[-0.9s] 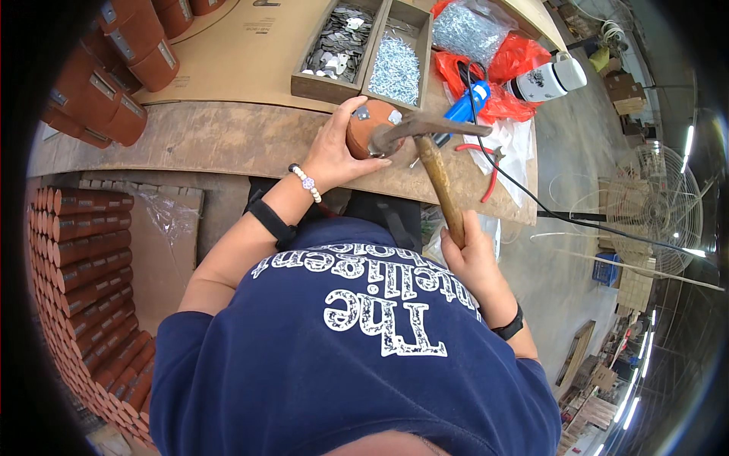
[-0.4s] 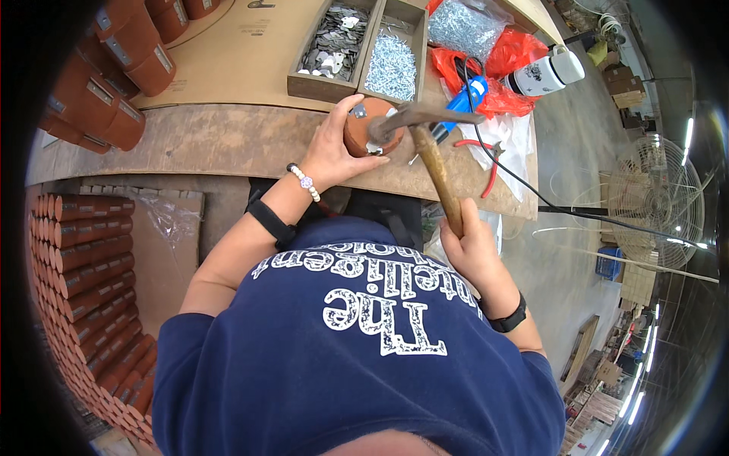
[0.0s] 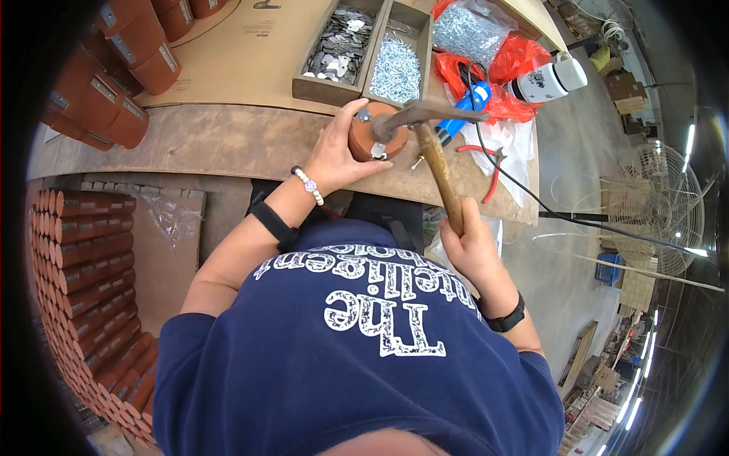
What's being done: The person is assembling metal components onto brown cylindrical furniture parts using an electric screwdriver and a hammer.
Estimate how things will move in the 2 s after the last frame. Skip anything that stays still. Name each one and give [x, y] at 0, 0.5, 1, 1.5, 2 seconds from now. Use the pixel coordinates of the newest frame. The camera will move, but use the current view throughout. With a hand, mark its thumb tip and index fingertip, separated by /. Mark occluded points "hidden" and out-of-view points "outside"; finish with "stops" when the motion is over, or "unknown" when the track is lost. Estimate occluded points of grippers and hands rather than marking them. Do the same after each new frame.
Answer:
wooden-handled hammer: [435, 155] [417, 137] [464, 131] [469, 141] [513, 206]
right hand: [444, 222]/[455, 213] [433, 202]/[444, 194] [454, 208]/[467, 198] [457, 208]/[471, 201] [498, 255]/[505, 249]

